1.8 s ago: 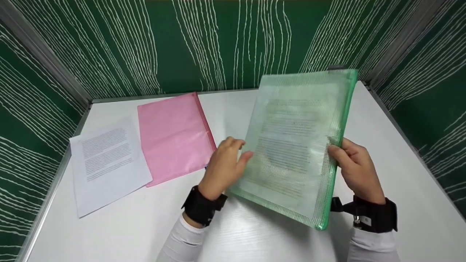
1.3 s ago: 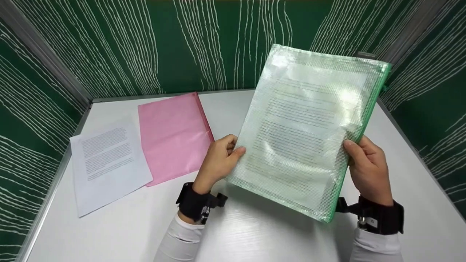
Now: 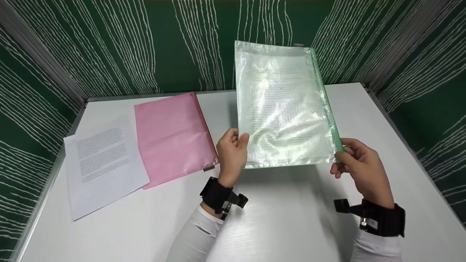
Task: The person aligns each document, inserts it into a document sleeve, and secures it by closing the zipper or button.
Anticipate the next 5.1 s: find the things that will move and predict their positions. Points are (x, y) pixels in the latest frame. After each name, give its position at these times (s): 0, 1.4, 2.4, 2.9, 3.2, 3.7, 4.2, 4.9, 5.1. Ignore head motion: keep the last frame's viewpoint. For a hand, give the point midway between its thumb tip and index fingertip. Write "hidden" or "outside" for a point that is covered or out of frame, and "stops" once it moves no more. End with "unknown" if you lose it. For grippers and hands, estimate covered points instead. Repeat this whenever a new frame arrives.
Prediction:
green mesh zipper sleeve with document: (281, 104) (283, 129) stops
pink mesh sleeve with red zipper: (173, 139) (173, 139) (173, 139) (173, 139) (173, 139) (176, 141) (182, 145) (186, 145) (188, 145)
left hand: (256, 133) (268, 144) (255, 151) (225, 156) (224, 160) (225, 164) (233, 167) (233, 164) (230, 159)
right hand: (343, 148) (346, 146) (337, 146) (311, 152) (282, 157) (243, 154) (239, 156) (237, 153) (237, 151)

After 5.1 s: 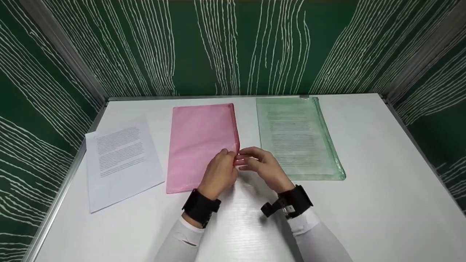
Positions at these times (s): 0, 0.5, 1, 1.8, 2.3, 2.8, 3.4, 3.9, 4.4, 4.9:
pink mesh sleeve with red zipper: (203, 146) (216, 146) (234, 152) (239, 154) (240, 156) stops
left hand: (243, 163) (247, 153) (266, 158) (274, 167) (278, 174) stops
right hand: (250, 156) (261, 160) (280, 158) (279, 169) (283, 172) (284, 175) (284, 173) stops

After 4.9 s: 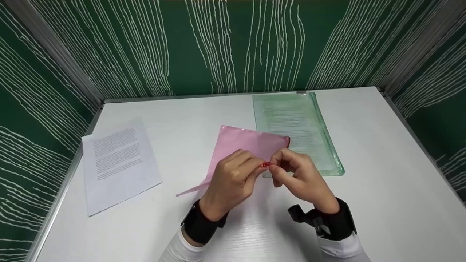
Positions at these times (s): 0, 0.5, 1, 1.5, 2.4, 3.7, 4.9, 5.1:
pink mesh sleeve with red zipper: (235, 156) (234, 157) (235, 160) (235, 160) (236, 162) (237, 162) stops
left hand: (275, 167) (274, 167) (273, 164) (270, 163) (269, 164) (261, 159) stops
right hand: (281, 168) (284, 163) (286, 160) (286, 158) (289, 155) (290, 154) (294, 157) (295, 155)

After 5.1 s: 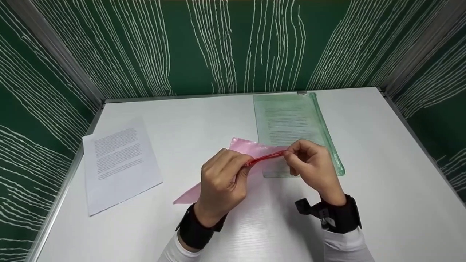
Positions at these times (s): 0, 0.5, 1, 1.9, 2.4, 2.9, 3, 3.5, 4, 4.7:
right hand: (296, 155) (298, 151) (300, 149) (302, 148) (303, 148) (306, 147) (307, 146) (305, 146) (309, 144) (311, 144)

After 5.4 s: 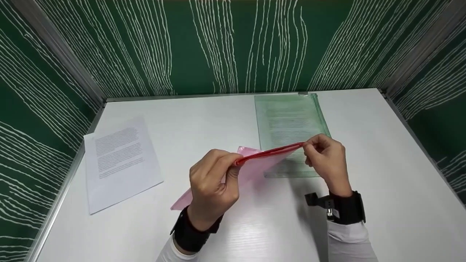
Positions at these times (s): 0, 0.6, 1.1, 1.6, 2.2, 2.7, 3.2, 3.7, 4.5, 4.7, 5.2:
left hand: (253, 157) (252, 159) (251, 159) (250, 160) (257, 162) (249, 158) (241, 157) (239, 157) (235, 156) (234, 156) (240, 156)
right hand: (316, 146) (318, 145) (320, 144) (323, 144) (327, 143) (327, 143) (329, 143) stops

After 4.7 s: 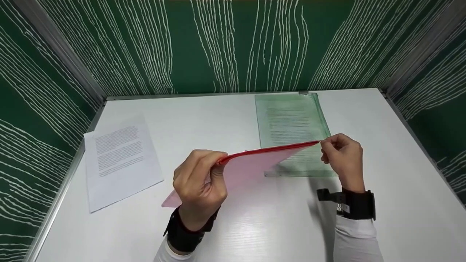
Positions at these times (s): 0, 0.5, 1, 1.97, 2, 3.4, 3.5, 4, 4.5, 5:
pink mesh sleeve with red zipper: (238, 167) (239, 168) (238, 174) (246, 167) (249, 164) (279, 123) (276, 125) (267, 116) (283, 102) (246, 92)
left hand: (235, 154) (240, 154) (248, 156) (250, 152) (249, 151) (240, 140) (238, 139) (232, 135) (239, 141) (218, 131)
right hand: (333, 143) (331, 145) (306, 149) (298, 157) (301, 156) (328, 134) (323, 136) (312, 141) (316, 135) (295, 150)

